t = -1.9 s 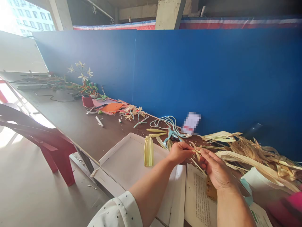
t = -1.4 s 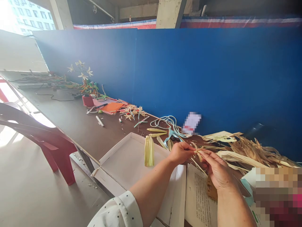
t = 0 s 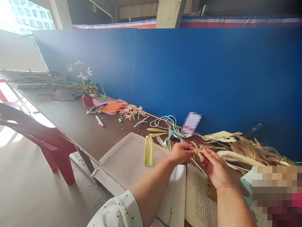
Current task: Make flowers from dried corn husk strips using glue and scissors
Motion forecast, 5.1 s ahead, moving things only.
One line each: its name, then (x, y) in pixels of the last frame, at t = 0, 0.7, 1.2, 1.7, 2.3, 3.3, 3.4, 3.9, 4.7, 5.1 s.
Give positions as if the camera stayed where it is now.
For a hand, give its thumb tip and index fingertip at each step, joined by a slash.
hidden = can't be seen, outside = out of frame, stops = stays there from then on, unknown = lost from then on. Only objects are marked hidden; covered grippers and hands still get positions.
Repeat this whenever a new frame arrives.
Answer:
small corn husk flower: (199, 151) (199, 151) (199, 151) (199, 151) (199, 152) (196, 148) (195, 146) (198, 146) (196, 146) (196, 145)
left hand: (200, 153)/(195, 152) (201, 153)/(197, 152) (201, 153)/(196, 152) (198, 153)/(196, 151) (197, 152)/(197, 151) (199, 148)/(194, 148) (197, 147)/(193, 147) (202, 150)/(198, 146) (193, 141)/(190, 146) (195, 142)/(190, 146)
right hand: (203, 150)/(202, 146) (200, 150)/(205, 141) (200, 149)/(206, 140) (200, 149)/(205, 141) (199, 150)/(202, 144) (201, 150)/(202, 147) (198, 151)/(198, 147) unknown

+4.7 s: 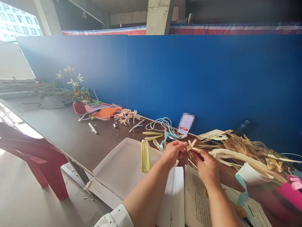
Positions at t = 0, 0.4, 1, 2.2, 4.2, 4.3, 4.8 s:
left hand: (188, 142)/(186, 148) (190, 143)/(186, 147) (193, 145)/(188, 149) (195, 149)/(195, 148) (197, 153)/(198, 149) (196, 152)/(197, 149) (196, 151)/(199, 152)

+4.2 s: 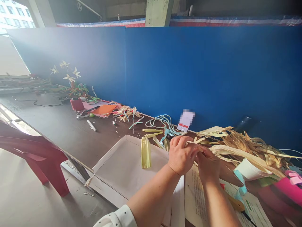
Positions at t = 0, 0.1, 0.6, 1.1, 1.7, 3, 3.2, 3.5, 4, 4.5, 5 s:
small corn husk flower: (195, 142) (195, 142) (196, 142) (196, 144) (199, 144) (198, 149) (200, 149) (198, 149) stops
left hand: (197, 149)/(198, 146) (196, 149)/(198, 146) (196, 148)/(199, 148) (183, 148)/(186, 139) (200, 146)/(197, 149) (198, 150)/(192, 150) (200, 153)/(195, 152) (200, 152)/(196, 152) (194, 149)/(192, 150) (198, 150)/(194, 148) (198, 150)/(194, 150)
right hand: (195, 148)/(194, 145) (194, 148)/(193, 146) (194, 148)/(194, 146) (198, 146)/(197, 143) (199, 146)/(196, 144) (206, 146)/(205, 144) (205, 146)/(204, 145) (203, 146)/(202, 146) stops

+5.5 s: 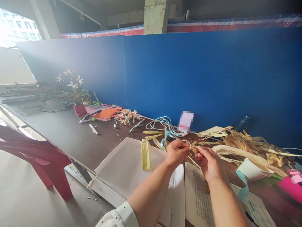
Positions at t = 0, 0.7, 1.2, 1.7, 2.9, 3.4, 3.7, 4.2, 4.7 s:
small corn husk flower: (193, 148) (193, 147) (194, 149) (196, 149) (199, 156) (199, 158) (197, 153) (195, 152) (194, 150)
left hand: (191, 147)/(190, 147) (190, 147)/(190, 146) (192, 149)/(191, 151) (197, 150)/(193, 151) (201, 159)/(198, 158) (201, 160)/(198, 158) (197, 153)/(195, 154) (197, 153)/(193, 153) (194, 150)/(191, 150)
right hand: (199, 147)/(199, 148) (198, 147)/(200, 148) (205, 145)/(201, 145) (210, 144)/(202, 143) (199, 151)/(199, 151) (200, 150)/(201, 155) (212, 144)/(197, 144) (200, 149)/(201, 149) (198, 147)/(198, 147)

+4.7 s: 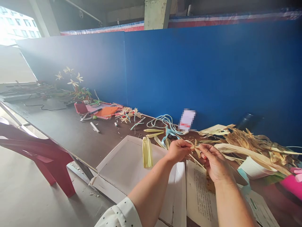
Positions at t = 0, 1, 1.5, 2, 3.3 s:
small corn husk flower: (196, 148) (190, 142) (191, 141) (190, 141) (186, 139)
black-handled scissors: hidden hidden (207, 156) (208, 134) (203, 153)
left hand: (196, 148)/(193, 148) (190, 142)/(188, 143) (190, 143)/(188, 143) (190, 142)/(188, 142) (183, 140)/(184, 140)

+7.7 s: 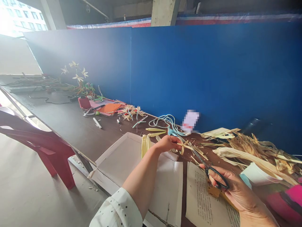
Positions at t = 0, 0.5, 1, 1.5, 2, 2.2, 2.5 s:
small corn husk flower: (184, 146) (184, 146) (184, 146) (183, 146) (180, 147) (177, 148) (174, 149)
black-handled scissors: (206, 166) (206, 166) (206, 165) (206, 165) (204, 166) (202, 168) (196, 171)
left hand: (183, 148)/(182, 147) (183, 148)/(182, 147) (183, 148)/(182, 147) (183, 148)/(182, 147) (180, 147)/(179, 146) (177, 147)/(176, 146) (172, 151)/(172, 149)
right hand: (211, 171)/(201, 167) (211, 170)/(202, 167) (209, 170)/(202, 166) (211, 170)/(203, 166) (212, 173)/(199, 168) (209, 174)/(198, 169) (200, 177)/(193, 174)

